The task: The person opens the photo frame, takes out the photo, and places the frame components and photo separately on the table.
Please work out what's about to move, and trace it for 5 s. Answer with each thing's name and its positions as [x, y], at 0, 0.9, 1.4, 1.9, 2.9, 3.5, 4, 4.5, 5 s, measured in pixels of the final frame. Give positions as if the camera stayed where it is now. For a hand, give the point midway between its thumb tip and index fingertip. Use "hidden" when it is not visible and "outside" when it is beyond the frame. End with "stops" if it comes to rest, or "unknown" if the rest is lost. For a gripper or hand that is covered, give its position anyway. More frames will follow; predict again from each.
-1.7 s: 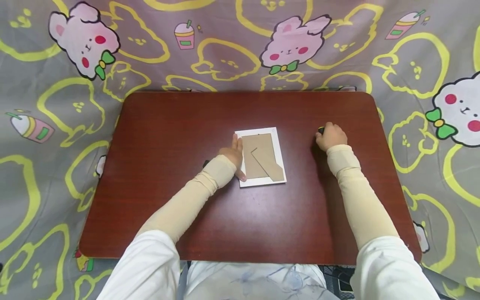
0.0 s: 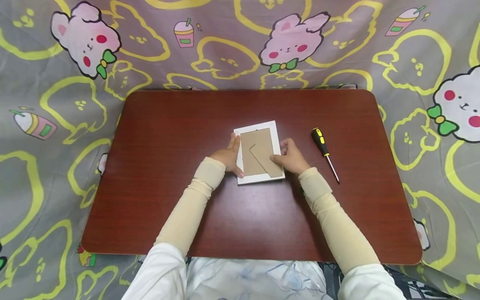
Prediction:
white wooden picture frame: [259, 152] [254, 151] [253, 147] [254, 133] [267, 138] [267, 139] [272, 128] [276, 117] [278, 117]
brown cardboard backing board: [259, 152] [253, 145] [251, 143] [251, 130] hidden hidden hidden hidden hidden
potted plant photo: hidden hidden hidden hidden [266, 139] [266, 140] [272, 129] [275, 117] [277, 118]
clear glass pane: hidden hidden hidden hidden [266, 139] [266, 140] [272, 129] [275, 117] [277, 118]
left hand: [241, 155] [281, 158] [267, 153] [258, 145] [253, 144] [247, 143] [252, 131] [257, 119] [261, 120]
right hand: [277, 152] [276, 141] [271, 138] [261, 148] [276, 146] [283, 147] [292, 135] [295, 122] [296, 123]

